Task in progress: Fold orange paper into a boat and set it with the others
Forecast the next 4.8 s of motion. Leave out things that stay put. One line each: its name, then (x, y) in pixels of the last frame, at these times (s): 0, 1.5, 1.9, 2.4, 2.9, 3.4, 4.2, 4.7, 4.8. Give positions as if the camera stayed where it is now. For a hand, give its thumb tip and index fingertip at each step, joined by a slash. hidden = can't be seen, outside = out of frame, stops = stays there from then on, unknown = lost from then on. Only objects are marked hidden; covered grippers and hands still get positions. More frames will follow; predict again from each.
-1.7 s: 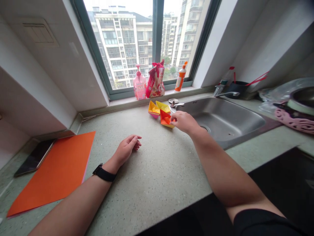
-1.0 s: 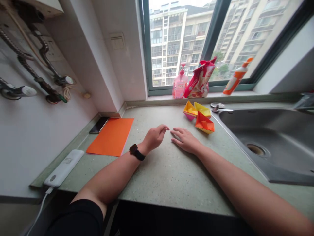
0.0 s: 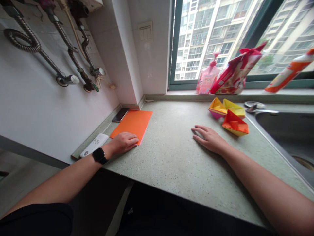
orange paper sheet: (133, 125) (177, 128) (181, 122) (180, 123) (181, 134) (181, 136) (179, 137) (179, 139) (179, 139)
left hand: (137, 144)/(138, 144) (190, 144)/(190, 140) (161, 131)/(162, 124) (161, 132)/(162, 136) (163, 132)/(158, 124) (164, 139)/(164, 128) (167, 142)/(163, 145) (187, 161)/(189, 147) (185, 161)/(188, 147)
right hand: (193, 136)/(191, 130) (192, 143)/(188, 144) (198, 136)/(191, 135) (198, 141)/(196, 143) (198, 140)/(198, 133) (202, 142)/(197, 138) (196, 145)/(192, 142) stops

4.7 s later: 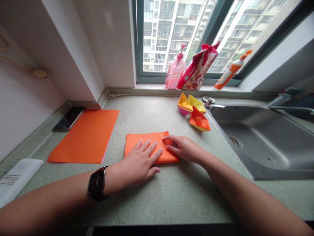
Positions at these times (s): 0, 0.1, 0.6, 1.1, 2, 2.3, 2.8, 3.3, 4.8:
orange paper sheet: (150, 147) (150, 147) (151, 148) (151, 148) (150, 154) stops
left hand: (160, 171)/(161, 151) (159, 170)/(160, 151) (158, 170)/(161, 153) (154, 167)/(160, 155) (157, 168)/(158, 152) stops

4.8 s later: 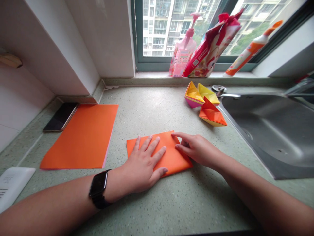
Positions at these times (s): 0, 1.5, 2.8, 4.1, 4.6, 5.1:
left hand: (168, 170)/(165, 149) (167, 175)/(162, 148) (163, 171)/(168, 156) (169, 205)/(176, 176) (168, 194)/(171, 179) (131, 194)/(138, 187)
right hand: (176, 146)/(170, 138) (178, 144)/(173, 136) (186, 186)/(176, 171) (185, 186)/(176, 171) (186, 186)/(177, 171) (188, 186)/(180, 170)

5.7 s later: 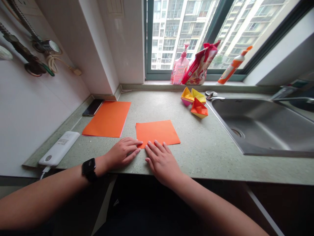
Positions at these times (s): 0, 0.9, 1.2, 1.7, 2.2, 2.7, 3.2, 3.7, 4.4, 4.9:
orange paper sheet: (156, 133) (156, 133) (154, 131) (153, 129) (153, 129) (157, 119) (151, 121) (155, 127) (156, 132) (155, 133)
left hand: (139, 151)/(142, 151) (146, 147)/(144, 147) (146, 144)/(146, 145) (149, 146)/(149, 144) (147, 146)/(145, 147) (142, 122)/(143, 123) (145, 123)/(142, 125) (144, 118)/(140, 124) (143, 128)/(144, 124) (152, 148)/(159, 143)
right hand: (148, 158)/(145, 148) (173, 149)/(168, 142) (159, 145)/(155, 142) (157, 143)/(154, 142) (156, 145)/(153, 142) (169, 124)/(164, 124) (164, 126)/(162, 127) (163, 125)/(159, 126) (166, 132)/(163, 124) (166, 131)/(162, 123)

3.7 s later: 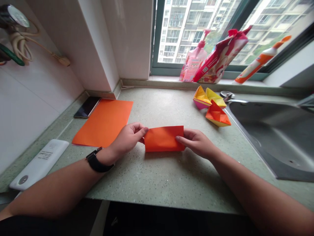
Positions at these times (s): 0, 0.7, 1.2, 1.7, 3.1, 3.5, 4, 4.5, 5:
orange paper sheet: (164, 139) (163, 142) (163, 146) (162, 147) (162, 148) (162, 148) (162, 148) (162, 148) (163, 146)
left hand: (151, 128)/(146, 135) (148, 137)/(149, 131) (163, 172)/(170, 162) (172, 189)/(174, 160) (170, 183)/(175, 161) (170, 183)/(175, 161) (170, 183)/(175, 160) (171, 182)/(175, 160) (174, 177)/(174, 155)
right hand: (175, 138)/(169, 136) (176, 143)/(172, 132) (177, 142)/(171, 130) (175, 140)/(170, 130) (174, 141)/(173, 141) (174, 140)/(173, 141) (174, 140)/(173, 141) (176, 142)/(174, 143) (177, 142)/(171, 137)

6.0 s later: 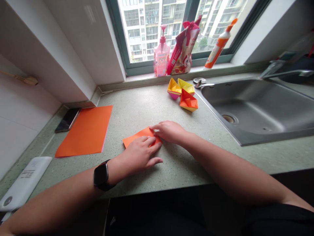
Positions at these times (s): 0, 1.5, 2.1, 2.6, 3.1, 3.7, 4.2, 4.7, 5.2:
orange paper sheet: (141, 139) (142, 144) (144, 141) (144, 141) (145, 141) (143, 141) (144, 144) (142, 128) (142, 126)
left hand: (163, 161)/(161, 144) (132, 167)/(132, 168) (158, 167)/(163, 147) (159, 168)/(164, 146) (160, 167)/(163, 146) (155, 167)/(161, 148) (132, 171)/(138, 168) (143, 147)/(147, 137) (143, 144)/(149, 140)
right hand: (154, 134)/(150, 130) (159, 143)/(150, 129) (163, 141)/(151, 133) (165, 142)/(153, 131) (163, 143)/(152, 129) (164, 143)/(152, 133) (164, 143)/(152, 133) (156, 138)/(155, 129) (152, 140)/(148, 142)

